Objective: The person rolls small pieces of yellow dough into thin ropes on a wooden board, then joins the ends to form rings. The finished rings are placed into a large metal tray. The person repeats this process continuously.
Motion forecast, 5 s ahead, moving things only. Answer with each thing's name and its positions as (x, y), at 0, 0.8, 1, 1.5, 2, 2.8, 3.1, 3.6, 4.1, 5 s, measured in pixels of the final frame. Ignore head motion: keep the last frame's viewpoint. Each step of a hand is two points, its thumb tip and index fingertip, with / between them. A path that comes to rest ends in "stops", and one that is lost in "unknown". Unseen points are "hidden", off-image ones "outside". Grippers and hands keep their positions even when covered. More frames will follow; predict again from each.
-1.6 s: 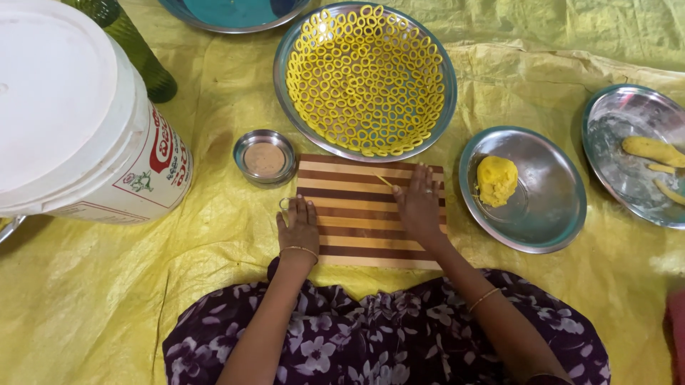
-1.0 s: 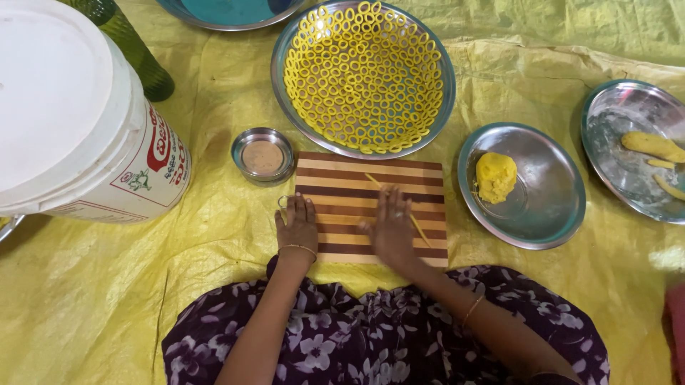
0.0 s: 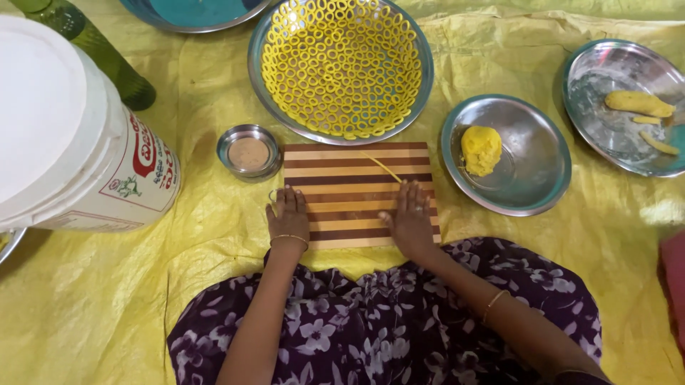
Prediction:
thin yellow dough rope: (401, 183) (402, 174) (393, 186) (384, 187) (380, 190) (376, 197) (378, 199) (373, 198) (381, 202) (462, 350)
left hand: (298, 220)/(297, 189) (299, 221)/(298, 191) (298, 222)/(297, 190) (298, 220)/(297, 189) (296, 219)/(296, 187) (297, 225)/(296, 191) (298, 212)/(297, 193) (312, 217)/(308, 193) (328, 227)/(320, 208) outside/(425, 373)
right hand: (378, 216)/(402, 185) (380, 209)/(405, 179) (369, 225)/(392, 192) (361, 242)/(383, 207) (365, 222)/(389, 190) (371, 201)/(382, 172) (348, 183)/(354, 172) (351, 185)/(354, 181) (380, 174)/(380, 171) (557, 333)/(525, 311)

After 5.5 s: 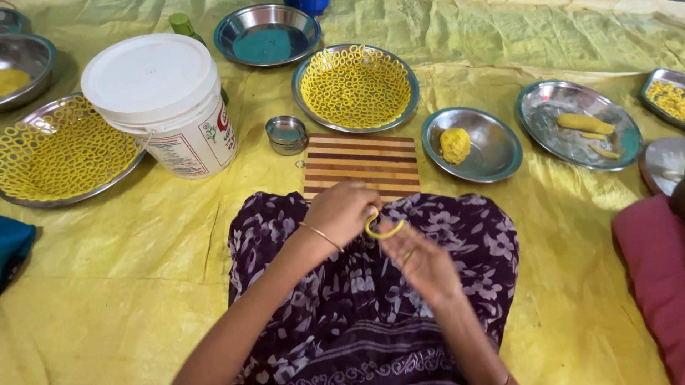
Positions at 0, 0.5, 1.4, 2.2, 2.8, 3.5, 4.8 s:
thin yellow dough rope: (378, 235) (423, 198) (398, 242) (398, 235) (391, 238) (385, 228) (386, 231)
left hand: (372, 210)/(374, 208) (410, 237)/(418, 223) (392, 206)/(425, 243) (387, 230)/(394, 235) (381, 238)/(391, 240) (378, 226)/(392, 227) (380, 244)/(385, 241)
right hand: (412, 230)/(393, 222) (402, 253)/(411, 221) (410, 233)/(402, 222) (411, 244)/(407, 232) (406, 238)/(402, 230) (491, 131)/(482, 113) (418, 218)/(412, 212)

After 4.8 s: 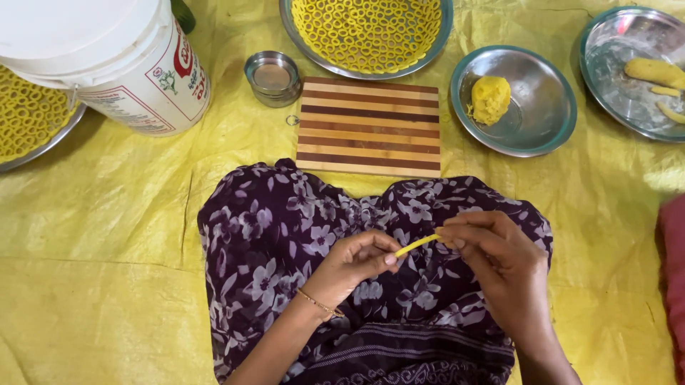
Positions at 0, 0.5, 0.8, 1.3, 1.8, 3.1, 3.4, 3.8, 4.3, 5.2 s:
thin yellow dough rope: (407, 248) (406, 245) (408, 241) (411, 241) (415, 239) (438, 249) (437, 251) (438, 253) (393, 247) hidden
left hand: (397, 262)/(402, 255) (400, 250)/(404, 242) (403, 250)/(407, 239) (407, 248)/(412, 236) (412, 249)/(416, 234) (429, 251)/(435, 243) (426, 252)/(430, 243) (425, 256)/(427, 247) (413, 252)/(415, 248) (444, 229)/(442, 213)
right hand: (456, 241)/(447, 229) (419, 262)/(422, 249) (423, 256)/(422, 243) (422, 253)/(423, 243) (423, 251)/(430, 238) (440, 262)/(440, 239) (443, 261)/(441, 241) (436, 258)/(440, 243) (439, 250)/(442, 239) (454, 248)/(456, 224)

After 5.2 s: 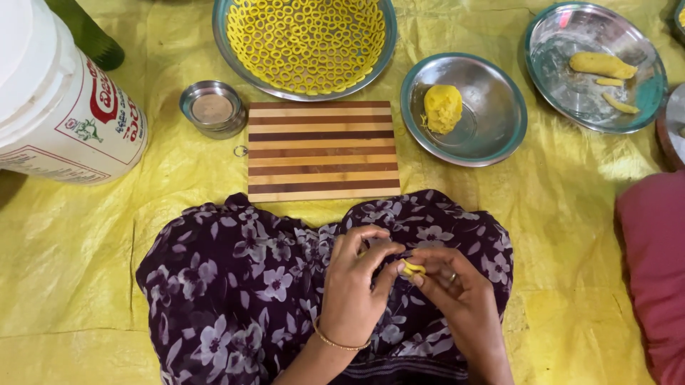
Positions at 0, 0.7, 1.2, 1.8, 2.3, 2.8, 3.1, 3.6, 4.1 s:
thin yellow dough rope: hidden hidden hidden hidden (281, 204) (242, 190) stops
small yellow dough ring: (413, 268) (408, 276) (407, 268) (403, 275) (385, 213) (303, 80) (302, 89) stops
left hand: (403, 265)/(398, 248) (404, 267)/(398, 261) (407, 277)/(401, 264) (397, 278)/(393, 265) (265, 186)/(274, 171) (217, 178)/(229, 170) (221, 177)/(229, 167) stops
right hand: (418, 280)/(417, 253) (411, 283)/(413, 256) (414, 273)/(415, 258) (406, 275)/(407, 261) (390, 218)/(390, 207) (301, 83)/(300, 75) (302, 90)/(298, 85) (307, 94)/(296, 88) (303, 96)/(293, 88)

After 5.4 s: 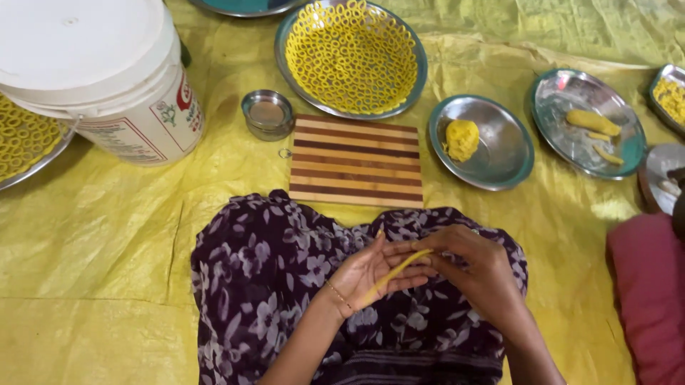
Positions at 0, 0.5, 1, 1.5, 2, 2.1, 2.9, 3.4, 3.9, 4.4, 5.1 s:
thin yellow dough rope: (398, 268) (420, 279) (421, 274) (423, 266) (427, 264) (425, 262) (429, 255) (431, 255) (438, 255) (441, 255) (441, 269)
left hand: (380, 230)/(421, 248) (413, 281)/(416, 277) (409, 278)/(413, 272) (414, 278)/(414, 275) (425, 267)/(422, 260) (424, 266)/(419, 260) (430, 259)/(428, 252) (434, 262)/(432, 253) (443, 264)/(444, 250) (443, 261)/(443, 251) (433, 267)/(437, 263)
right hand: (429, 260)/(422, 244) (433, 286)/(428, 270) (443, 276)/(434, 261) (451, 269)/(445, 258) (442, 278)/(442, 265) (441, 277)/(443, 263) (439, 270)/(443, 262) (441, 269)/(445, 263) (445, 267)/(450, 257) (451, 267)/(453, 256) (444, 276)/(439, 255)

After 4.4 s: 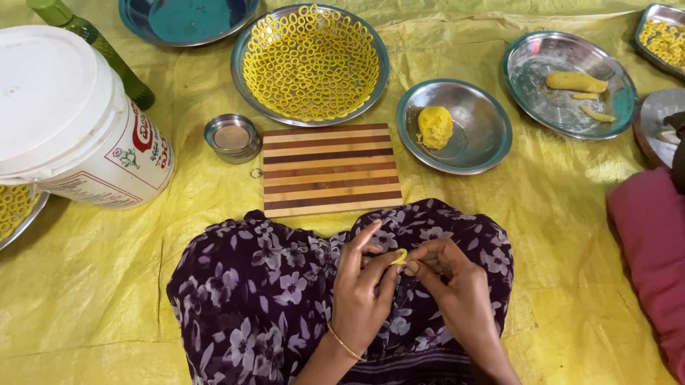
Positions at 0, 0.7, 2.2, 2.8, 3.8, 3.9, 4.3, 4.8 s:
thin yellow dough rope: (398, 258) (399, 273) hidden (272, 140) (286, 147) stops
small yellow dough ring: hidden hidden (343, 144) (324, 130) (302, 140) stops
left hand: (399, 264)/(398, 254) (392, 272)/(397, 266) (244, 133)/(247, 130) (272, 130)/(274, 128) (299, 143)/(301, 142) stops
right hand: (412, 268)/(413, 256) (401, 280)/(394, 259) (347, 144)/(343, 140) (329, 127)/(326, 125) (304, 136)/(303, 127) (303, 133)/(301, 124) (303, 140)/(305, 134) (302, 140)/(303, 133)

